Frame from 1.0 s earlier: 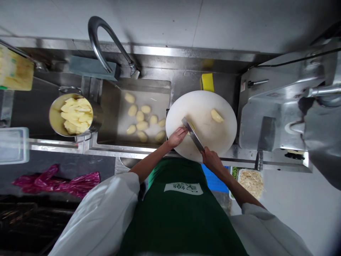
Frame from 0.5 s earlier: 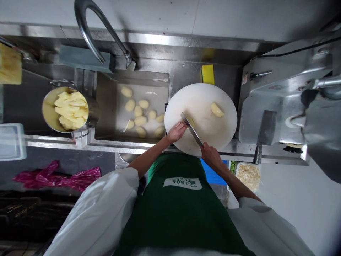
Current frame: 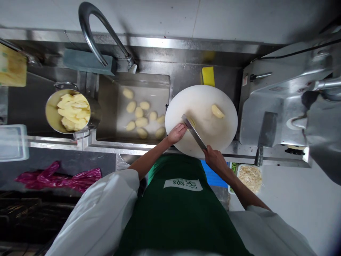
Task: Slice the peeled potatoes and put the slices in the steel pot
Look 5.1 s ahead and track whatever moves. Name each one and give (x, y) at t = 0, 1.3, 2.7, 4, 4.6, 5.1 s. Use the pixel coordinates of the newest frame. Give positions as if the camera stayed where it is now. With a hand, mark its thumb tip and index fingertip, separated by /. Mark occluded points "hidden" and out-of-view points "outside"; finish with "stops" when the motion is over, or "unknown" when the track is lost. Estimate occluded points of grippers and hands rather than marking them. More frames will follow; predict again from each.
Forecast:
steel cleaver: (194, 133) (197, 133) (203, 131) (199, 139) (190, 145) (195, 136)
peeled potato half: (217, 112) (217, 112) (217, 112) (217, 112) (220, 106) (183, 128)
left hand: (186, 131)/(189, 129) (186, 132)/(189, 129) (186, 130)/(188, 128) (182, 128)/(183, 127) (217, 112)/(222, 106) (185, 128)/(180, 123)
right hand: (204, 150)/(205, 151) (207, 152)/(208, 153) (211, 150)/(213, 150) (212, 158)/(212, 159) (201, 158)/(201, 159) (201, 151)/(202, 154)

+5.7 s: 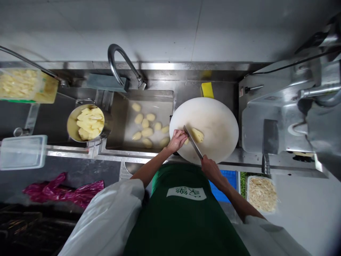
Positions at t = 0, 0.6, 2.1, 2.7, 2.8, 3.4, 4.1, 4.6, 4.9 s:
steel cleaver: (193, 143) (194, 144) (190, 142) (186, 138) stops
left hand: (187, 139)/(189, 137) (186, 139)/(188, 137) (183, 140)/(186, 138) (181, 141)/(186, 139) stops
right hand: (204, 162)/(204, 164) (202, 161)/(203, 163) (198, 160)/(200, 161) (195, 157)/(197, 158) (194, 156)/(195, 157) (195, 157)/(197, 159) (194, 156)/(196, 157) stops

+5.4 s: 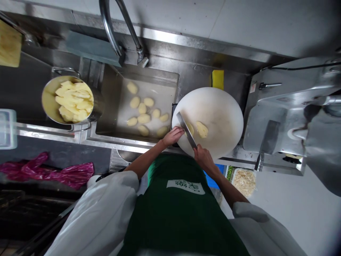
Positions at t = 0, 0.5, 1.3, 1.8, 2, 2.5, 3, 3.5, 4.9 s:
steel cleaver: (187, 130) (188, 130) (190, 129) (184, 124) (191, 124) (217, 137) (195, 139) (193, 140) (234, 149)
peeled potato half: (188, 129) (188, 129) (185, 130) (187, 131) (186, 130) (188, 134) (186, 133) (189, 132) (199, 128)
left hand: (182, 136)/(186, 134) (182, 137)/(186, 134) (182, 136)/(186, 134) (182, 136)/(185, 134) (182, 136)/(185, 134) (189, 140)/(195, 130) (184, 134)/(184, 132) (187, 135)/(186, 133) (204, 136)/(207, 123)
right hand: (195, 149)/(196, 150) (196, 149)/(198, 151) (197, 148)/(198, 149) (193, 142)/(194, 144) (199, 142)/(200, 144) (219, 158)/(220, 158) (203, 161)/(203, 162) (200, 159)/(201, 161) (238, 167)/(238, 167)

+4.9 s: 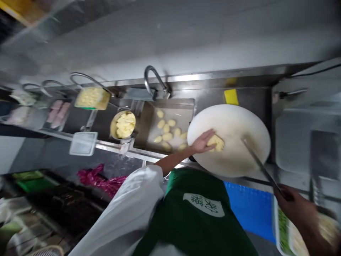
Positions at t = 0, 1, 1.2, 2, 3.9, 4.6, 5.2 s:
steel cleaver: (259, 164) (185, 139) (128, 130) (192, 130) (217, 141) (220, 141) (213, 141)
peeled potato half: (218, 144) (185, 137) (132, 126) (123, 125) hidden hidden hidden
peeled potato half: (213, 141) (183, 135) (131, 125) (121, 125) hidden hidden hidden
whole peeled potato: hidden hidden hidden hidden (182, 135) (206, 141) (211, 141)
left hand: (216, 147)/(217, 134) (185, 137)/(182, 130) (126, 124)/(123, 121) (127, 125)/(126, 120) (187, 136)/(187, 130) (192, 140)/(193, 140) (209, 145)/(211, 144)
right hand: (269, 187)/(271, 189) (184, 154)/(186, 155) (135, 140)/(138, 142) (192, 146)/(197, 153) (222, 156)/(224, 163) (229, 162)/(230, 163) (222, 159)/(225, 162)

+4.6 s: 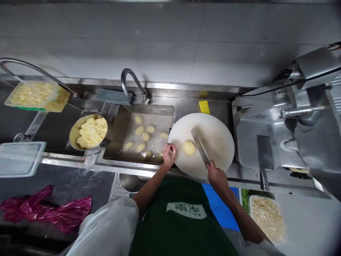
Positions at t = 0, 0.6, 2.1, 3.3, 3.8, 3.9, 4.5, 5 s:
steel cleaver: (200, 147) (195, 147) (201, 144) (200, 145) (195, 142) stops
whole peeled potato: (189, 148) (192, 148) (197, 147) stops
left hand: (176, 147)/(177, 147) (191, 151)/(192, 150) (197, 148)/(199, 146) (195, 148)/(198, 145) stops
right hand: (208, 166)/(209, 167) (203, 164)/(205, 166) (211, 161)/(209, 161) (211, 161)/(212, 161) (208, 159)/(209, 160) (209, 159)/(209, 160) (208, 160)/(209, 161) (205, 158)/(206, 160)

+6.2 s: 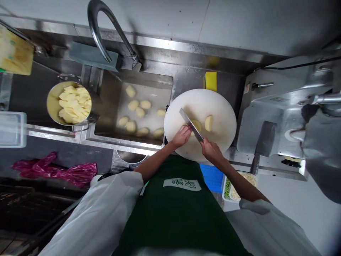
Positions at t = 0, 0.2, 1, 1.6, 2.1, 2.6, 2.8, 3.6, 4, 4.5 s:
steel cleaver: (191, 125) (189, 125) (188, 124) (191, 126) (191, 124) (187, 123) (187, 122) (189, 123) (185, 121) (187, 123)
right hand: (201, 143)/(203, 144) (199, 141)/(201, 142) (198, 141)/(199, 141) (202, 145)/(204, 146) (201, 143)/(202, 144) (197, 140)/(198, 140) (197, 140)/(199, 140) (199, 141)/(201, 141) (195, 138)/(197, 138) (198, 142)/(200, 142)

